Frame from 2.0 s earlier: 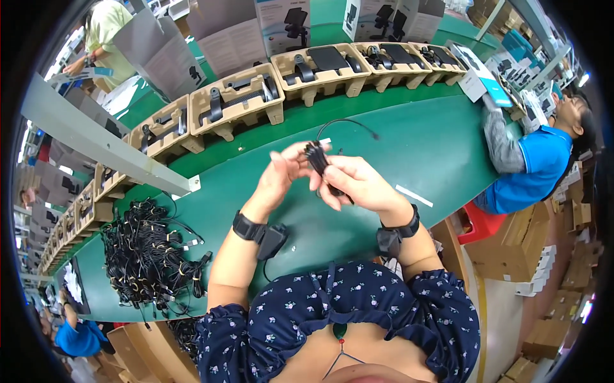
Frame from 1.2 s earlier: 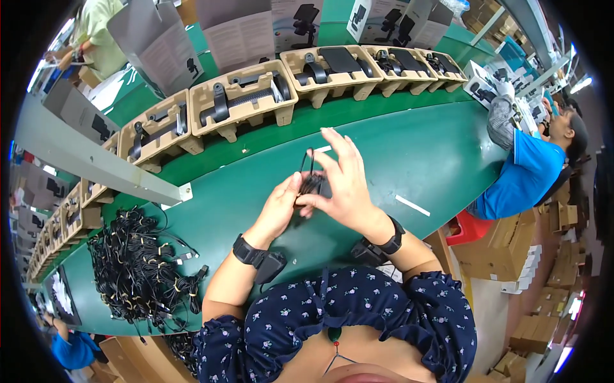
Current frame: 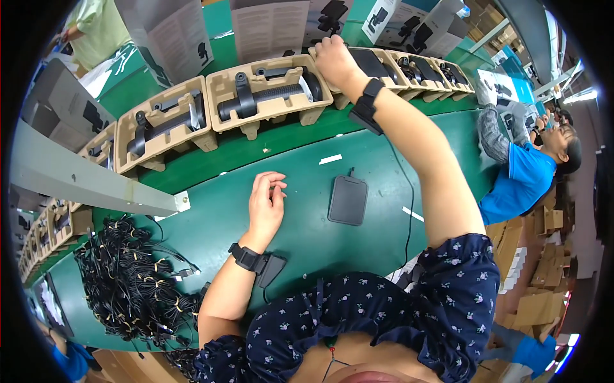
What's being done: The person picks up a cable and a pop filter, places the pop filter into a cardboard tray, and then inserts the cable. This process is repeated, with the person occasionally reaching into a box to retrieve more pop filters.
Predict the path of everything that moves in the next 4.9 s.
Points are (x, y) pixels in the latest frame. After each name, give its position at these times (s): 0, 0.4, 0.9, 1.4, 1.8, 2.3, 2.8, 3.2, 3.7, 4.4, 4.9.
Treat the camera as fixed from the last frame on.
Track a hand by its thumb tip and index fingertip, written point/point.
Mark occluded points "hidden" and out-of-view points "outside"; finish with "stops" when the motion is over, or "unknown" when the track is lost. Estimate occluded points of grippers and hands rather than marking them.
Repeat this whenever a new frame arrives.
stack of black pop filters: hidden hidden hidden hidden (427, 289) (427, 289) (427, 289) (427, 289) (425, 287) (424, 265) (446, 248)
left hand: (279, 186)/(283, 178) (273, 189)/(278, 182) (264, 189)/(270, 182) (248, 186)/(250, 178) (394, 186)/(405, 179) (437, 204)/(452, 196) (439, 196)/(451, 190) (437, 196)/(449, 187) (433, 193)/(446, 185) (431, 193)/(445, 189) (435, 200)/(442, 185)
right hand: (329, 62)/(330, 60) (314, 68)/(323, 63) (321, 64)/(322, 64) (434, 156)/(453, 145) (416, 251)/(418, 252) (361, 289)/(363, 288) (387, 299)/(391, 296) (389, 302)/(393, 299) (387, 312)/(398, 297) (387, 282)/(403, 275) (440, 276)/(436, 260)

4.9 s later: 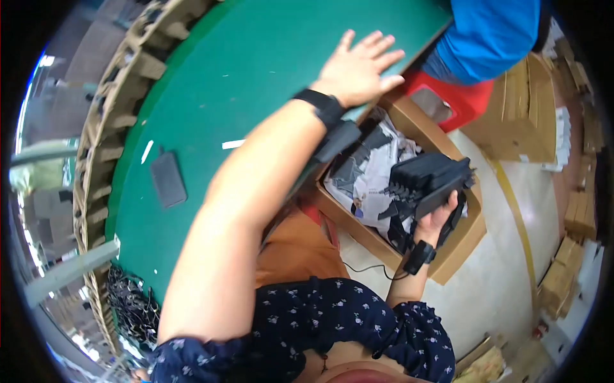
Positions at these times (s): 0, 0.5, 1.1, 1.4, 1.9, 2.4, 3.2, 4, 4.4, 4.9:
black pop filter: (168, 179) (168, 179) (168, 179) (201, 168) (132, 37) (168, 11) hidden hidden hidden hidden
stack of black pop filters: (429, 184) (163, 259) (114, 280) (116, 277) (114, 256) (119, 245) (167, 247) (146, 234) (133, 253) (142, 253)
coiled black cable: hidden hidden hidden hidden hidden hidden hidden (100, 237) (104, 227) (118, 245)
left hand: (401, 80)/(402, 51) (173, 222)/(230, 138) (138, 252)/(131, 233) (143, 249)/(131, 233) (139, 235)/(132, 221) (147, 225)/(141, 210) (142, 214)/(137, 200) (138, 212)/(125, 212) (120, 230)/(104, 231) (126, 227)/(137, 224)
right hand: (458, 196)/(448, 168) (305, 199)/(306, 136) (168, 210)/(145, 198) (211, 165)/(180, 158) (125, 30)/(134, 25) (155, 8)/(165, 4) (118, 274)/(115, 274) (108, 228)/(98, 224) (114, 221)/(102, 218) (137, 248)/(115, 250)

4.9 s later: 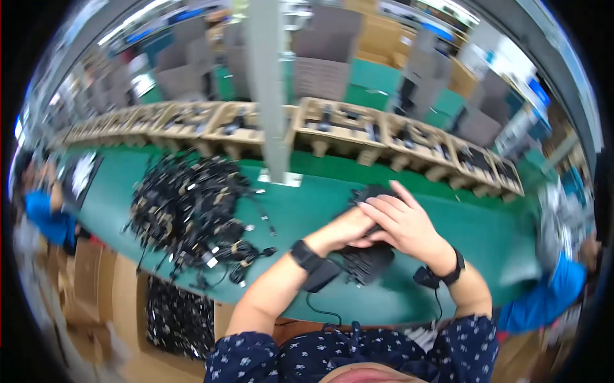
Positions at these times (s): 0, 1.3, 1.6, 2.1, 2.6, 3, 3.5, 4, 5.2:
stack of black pop filters: (371, 239) (356, 251) stops
coiled black cable: (367, 203) (452, 144) (456, 150) (465, 154) stops
black pop filter: hidden (404, 197) (404, 197) (404, 197) (392, 217) (419, 232) (434, 207) (444, 127) hidden
left hand: (383, 208)/(388, 221) (343, 206)/(350, 195) (341, 207)/(349, 200) (338, 186)/(340, 175) (347, 205)/(352, 197) (366, 211)/(369, 204) (356, 212)/(362, 204) (355, 216)/(359, 210) (362, 206)/(362, 199)
right hand: (377, 233)/(367, 203) (455, 143)/(458, 143) (456, 152)/(457, 148) (401, 183)/(408, 176) (376, 211)/(385, 198) (409, 222)/(423, 216) (443, 204)/(448, 203) (449, 123)/(459, 119) (205, 209)/(204, 202)

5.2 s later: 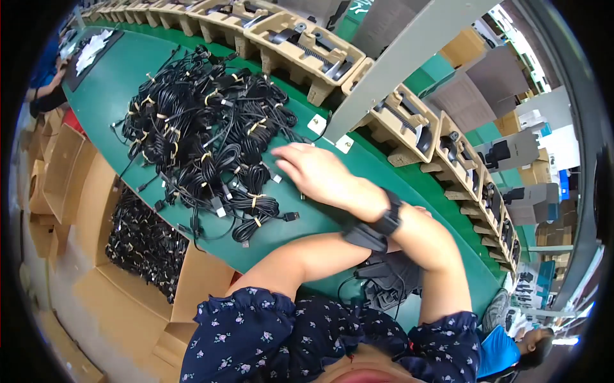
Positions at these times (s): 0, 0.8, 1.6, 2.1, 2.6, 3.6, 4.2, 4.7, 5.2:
coiled black cable: hidden (470, 204) hidden hidden (480, 174) (484, 187) (486, 194) stops
black pop filter: (423, 253) (423, 253) (423, 253) (423, 253) (423, 253) (423, 253) (423, 253) (383, 226) (391, 227)
left hand: (414, 229)/(415, 221) (407, 218)/(410, 201) (428, 218)/(425, 221) (389, 189)/(391, 182) (381, 197)/(385, 192) (376, 190)/(377, 191) (373, 184)/(374, 185) (362, 173)/(365, 174) (357, 171)/(359, 173)
right hand: (269, 179)/(268, 168) (460, 212)/(474, 207) (415, 240)/(445, 214) (490, 203)/(497, 194) (476, 179)/(475, 175) (471, 183)/(471, 182) (456, 210)/(459, 213) (389, 233)/(410, 229) (394, 249)/(400, 234)

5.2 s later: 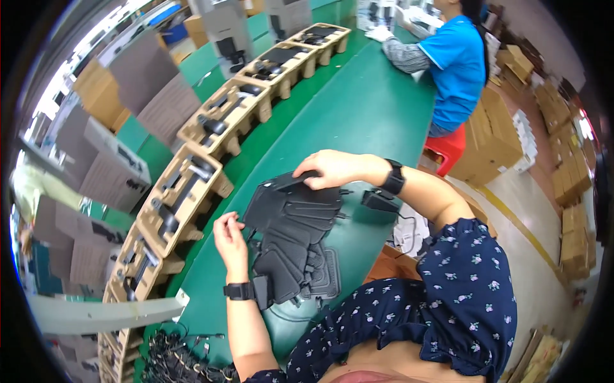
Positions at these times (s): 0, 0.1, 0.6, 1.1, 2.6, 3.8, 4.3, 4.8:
black pop filter: (293, 181) (300, 177) (246, 71) (228, 101) (230, 96) stops
coiled black cable: hidden hidden hidden hidden hidden (168, 214) (190, 288) (190, 135)
left hand: (233, 219)/(235, 215) (237, 217)/(239, 213) (233, 227)/(236, 225) (233, 234)/(235, 231) (228, 223)/(230, 221) (212, 254)/(202, 237) (204, 269)/(197, 254) (199, 259)/(198, 254)
right hand: (312, 186)/(299, 176) (322, 174)/(309, 166) (258, 49)/(249, 48) (219, 88)/(215, 90) (167, 356)/(162, 348) (187, 206)/(186, 194) (214, 280)/(196, 267) (216, 128)/(227, 111)

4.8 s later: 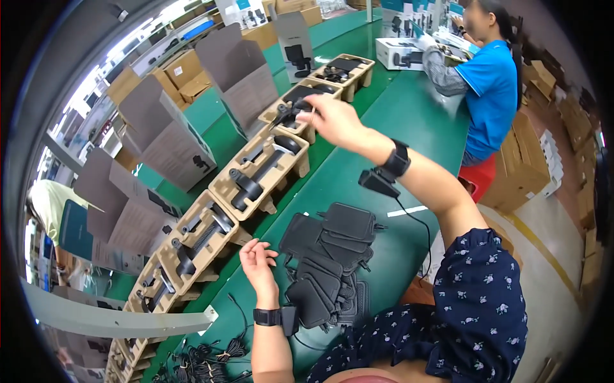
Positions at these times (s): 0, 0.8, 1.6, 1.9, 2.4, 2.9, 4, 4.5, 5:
coiled black cable: (292, 111) (271, 116) hidden hidden hidden (282, 113) stops
black pop filter: (349, 221) (349, 221) (349, 221) (349, 221) (336, 242) (329, 220) (271, 140) (300, 135) (265, 144)
left hand: (260, 245)/(258, 240) (260, 263)/(260, 258) (257, 271)/(256, 267) (254, 268)/(254, 262) (250, 272)/(252, 266) (248, 274)/(249, 270) (246, 289)/(247, 283) (240, 290)/(240, 285) (237, 297)/(237, 292)
right hand: (299, 117)/(307, 105) (275, 120)/(276, 114) (276, 117)/(277, 114) (272, 112)/(278, 110) (345, 268)/(337, 225) (320, 214)/(319, 207) (263, 148)/(249, 135) (279, 127)/(296, 99) (240, 130)/(244, 125)

